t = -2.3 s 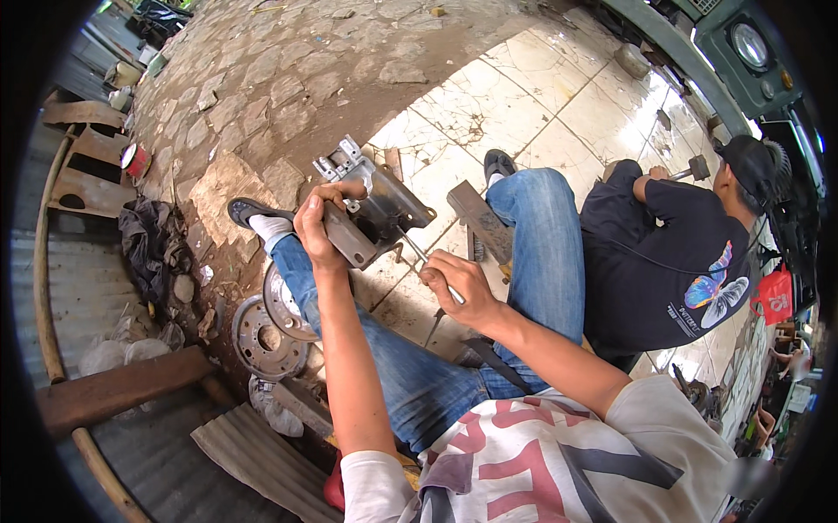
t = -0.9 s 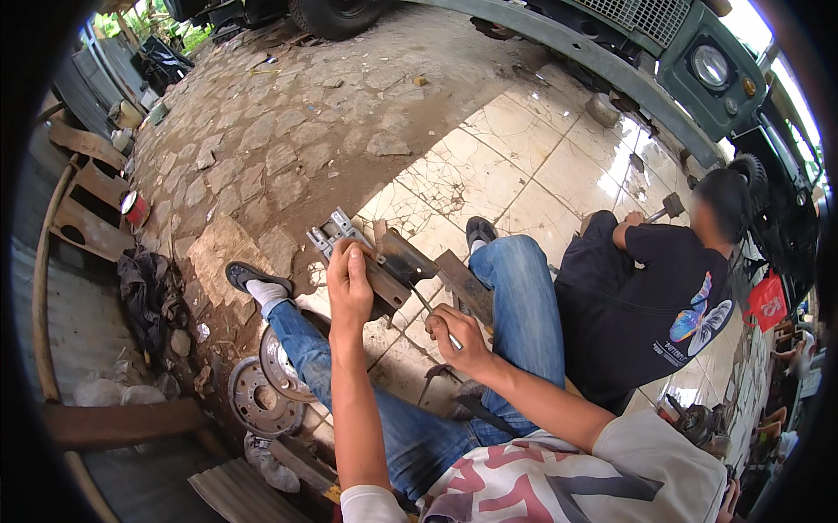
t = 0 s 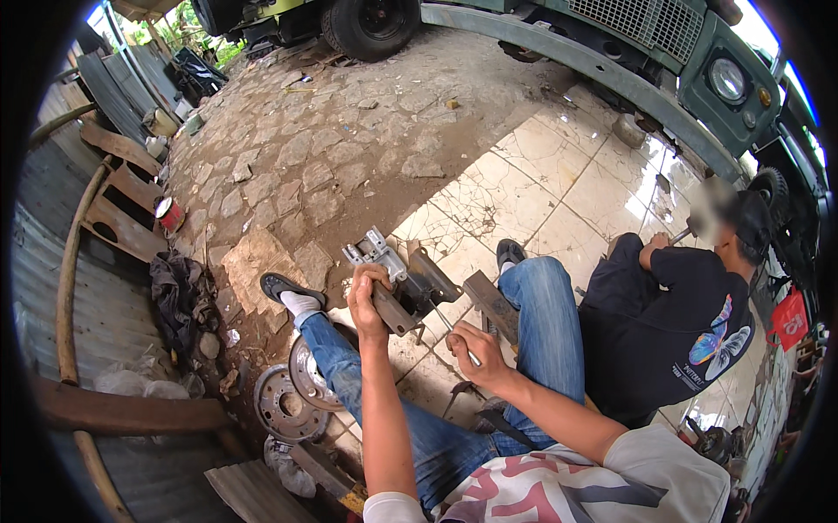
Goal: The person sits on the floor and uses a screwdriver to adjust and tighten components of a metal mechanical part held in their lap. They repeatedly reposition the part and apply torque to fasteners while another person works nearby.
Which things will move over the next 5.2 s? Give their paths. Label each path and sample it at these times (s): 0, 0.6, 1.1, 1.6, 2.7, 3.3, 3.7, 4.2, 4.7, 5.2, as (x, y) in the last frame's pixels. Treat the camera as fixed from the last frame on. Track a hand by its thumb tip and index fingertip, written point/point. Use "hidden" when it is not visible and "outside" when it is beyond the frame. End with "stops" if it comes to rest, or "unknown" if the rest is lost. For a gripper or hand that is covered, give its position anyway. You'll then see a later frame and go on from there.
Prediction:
left hand: (361, 277)/(385, 281) (372, 272)/(393, 283) (376, 274)/(398, 285) (373, 272)/(395, 282) (387, 261)/(399, 271) (369, 281)/(386, 291) (375, 281)/(392, 293) (379, 272)/(402, 279) (391, 267)/(420, 290) (389, 271)/(420, 289)
right hand: (453, 339)/(451, 342) (453, 340)/(452, 343) (458, 342)/(457, 347) (456, 343)/(457, 349) (456, 338)/(454, 344) (452, 343)/(452, 349) (454, 341)/(455, 347) (452, 344)/(450, 346) (458, 326)/(456, 334) (453, 322)/(455, 329)

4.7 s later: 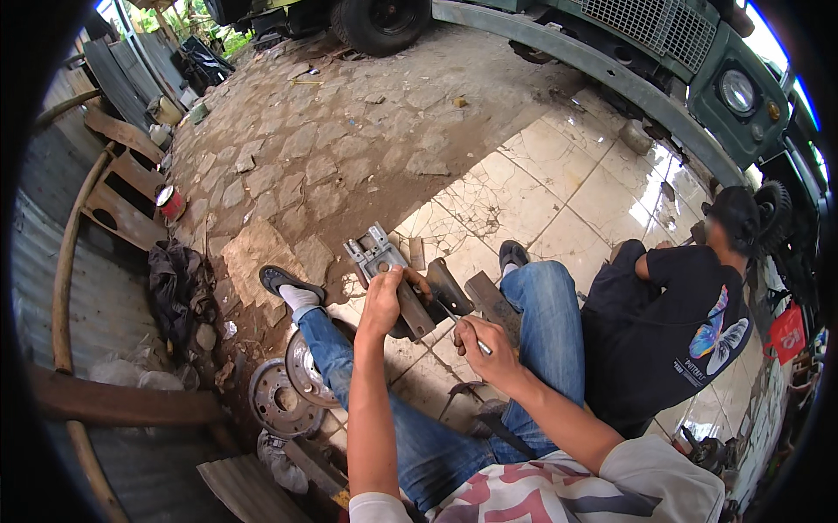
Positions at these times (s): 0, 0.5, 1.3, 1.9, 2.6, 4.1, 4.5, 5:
metal bracket assembly with silver end: (409, 281) (405, 280) (409, 280) (410, 288) (423, 293) (424, 288) (423, 283) (412, 284)
slim metal screwdriver: (463, 327) (463, 324) (470, 337) (446, 319) (456, 327) (451, 309) stops
right hand: (460, 326)/(457, 335) (456, 322)/(457, 330) (464, 335)/(465, 339) (443, 323)/(439, 322) (453, 333)/(449, 329) (448, 314)/(444, 314) (452, 307)/(448, 315) (449, 307)/(449, 318)

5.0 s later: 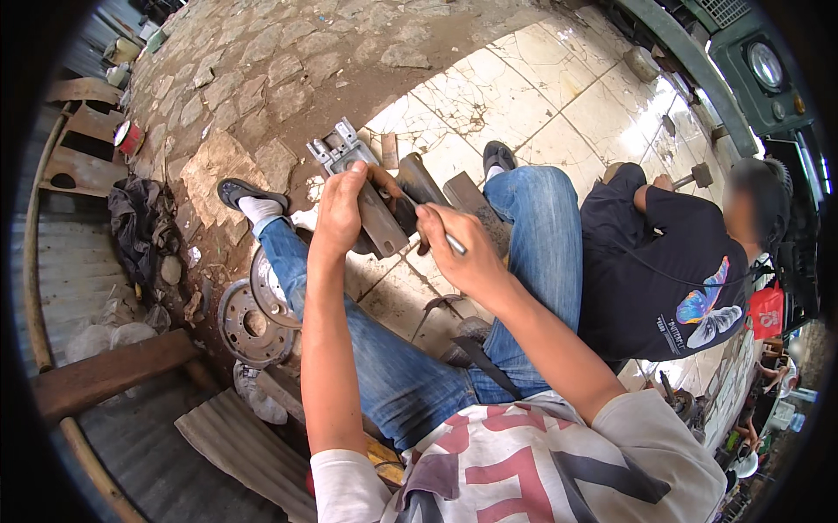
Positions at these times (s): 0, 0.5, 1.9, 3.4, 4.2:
metal bracket assembly with silver end: (376, 190) (376, 195) (378, 195) (376, 202) (388, 206)
slim metal screwdriver: (429, 218) (435, 230) (436, 260) (419, 233) (423, 250)
left hand: (353, 161)/(390, 190) (346, 169)/(383, 197) (336, 171)/(374, 196) (352, 167)/(384, 197) (357, 173)/(393, 206)
right hand: (422, 219)/(422, 232) (436, 230)/(432, 254) (434, 263)/(431, 276) (411, 225)/(407, 247) (410, 249)/(408, 251)

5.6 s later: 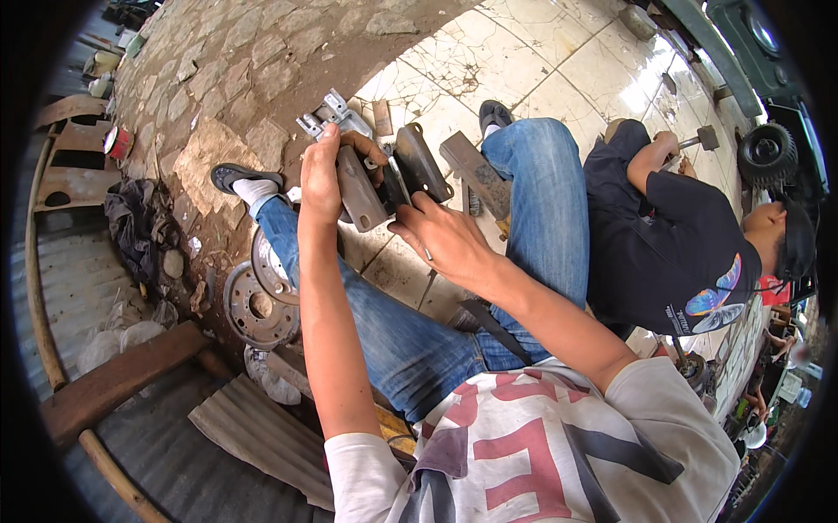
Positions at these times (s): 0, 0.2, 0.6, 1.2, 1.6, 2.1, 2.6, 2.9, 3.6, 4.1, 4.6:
metal bracket assembly with silver end: (377, 163) (363, 155) (357, 151) (357, 147) (362, 149) (363, 147) (363, 149) (362, 150) stops
slim metal screwdriver: (410, 205) (417, 231) (432, 245) (408, 208) (405, 207) (387, 173) (393, 180) (392, 183) (387, 174) (396, 182) (402, 191)
left hand: (327, 123)/(375, 155) (310, 113)/(353, 143) (300, 110)/(345, 137) (297, 113)/(343, 138) (300, 122)/(349, 146) (306, 126)/(352, 153) (301, 125)/(347, 148) (307, 121)/(351, 150) (295, 128)/(340, 151) stops
right hand: (398, 229)/(407, 222) (404, 256)/(417, 250) (422, 265)/(430, 263) (403, 217)/(391, 194) (401, 259)/(389, 195) (405, 203)/(390, 162) (402, 195)/(397, 173) (403, 200)/(404, 179) (396, 187)/(393, 172) (413, 205)/(421, 193) (420, 214)/(420, 192)

